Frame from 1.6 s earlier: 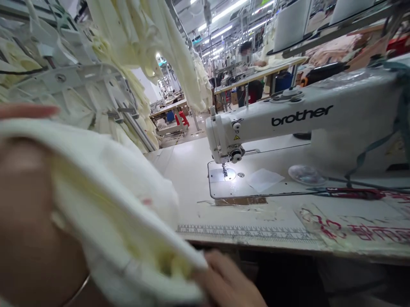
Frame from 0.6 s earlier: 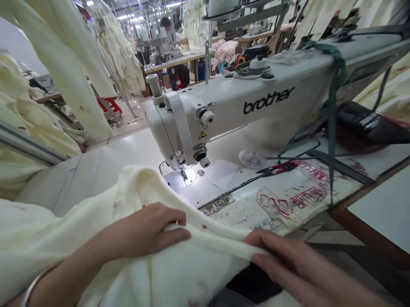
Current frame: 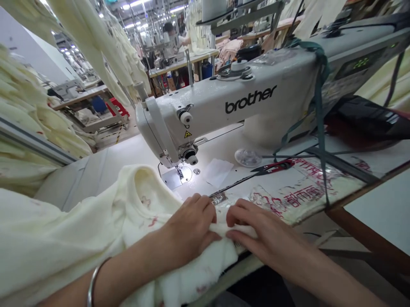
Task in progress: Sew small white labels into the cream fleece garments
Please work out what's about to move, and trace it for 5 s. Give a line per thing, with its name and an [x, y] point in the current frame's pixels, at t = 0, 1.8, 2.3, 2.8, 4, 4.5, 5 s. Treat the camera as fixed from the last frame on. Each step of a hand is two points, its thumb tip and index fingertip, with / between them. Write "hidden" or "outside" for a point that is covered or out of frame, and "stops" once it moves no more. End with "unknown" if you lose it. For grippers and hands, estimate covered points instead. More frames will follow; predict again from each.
cream fleece garment: [119, 235] hidden [122, 215] [115, 218] [110, 208] [111, 205] [107, 210]

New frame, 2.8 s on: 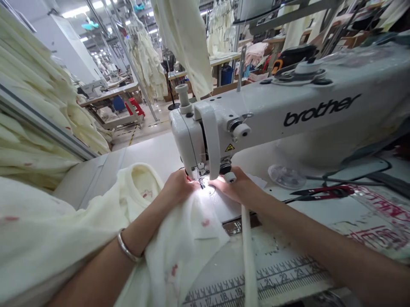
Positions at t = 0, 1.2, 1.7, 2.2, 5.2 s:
cream fleece garment: [131, 226] [129, 217] [130, 214] [124, 218] hidden
right hand: [206, 178]/[210, 174] [209, 211]/[209, 217] [211, 213]/[203, 209] [240, 218]/[236, 225] unknown

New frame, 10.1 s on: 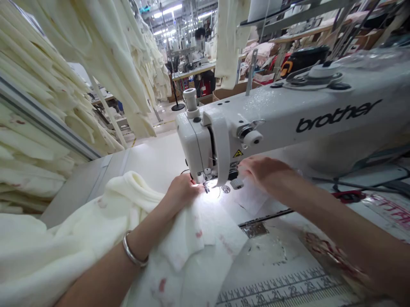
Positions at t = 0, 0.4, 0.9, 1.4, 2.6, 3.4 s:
cream fleece garment: [128, 230] [129, 216] hidden [163, 207] hidden hidden
left hand: [200, 189]/[189, 189] [199, 187]/[198, 191] [200, 189]/[200, 192] [195, 181]/[197, 182] outside [158, 241]/[160, 233]
right hand: [242, 176]/[235, 182] [225, 222]/[214, 227] [238, 219]/[226, 228] [217, 221]/[209, 216] outside [305, 206]/[282, 197]

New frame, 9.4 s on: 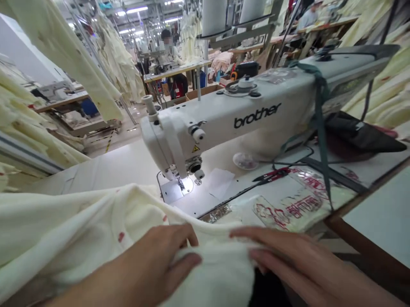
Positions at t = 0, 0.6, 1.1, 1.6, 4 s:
cream fleece garment: [119, 239] [122, 256] [114, 251] [115, 253] [100, 241]
left hand: [192, 257]/[195, 254] [217, 237]/[213, 233] [209, 235]/[207, 240] [206, 230]/[202, 235] [178, 187]/[177, 187]

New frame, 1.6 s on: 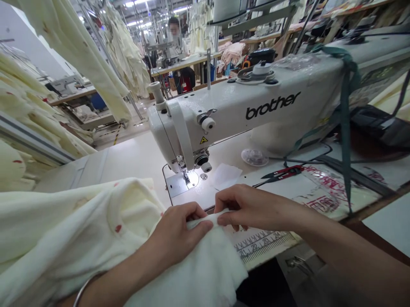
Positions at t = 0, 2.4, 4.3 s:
cream fleece garment: [122, 239] [108, 226] [97, 222]
left hand: [210, 223]/[206, 228] [184, 180]/[183, 180] [157, 174]/[155, 178]
right hand: [219, 222]/[221, 222] [208, 195]/[195, 200] [192, 209]/[178, 205]

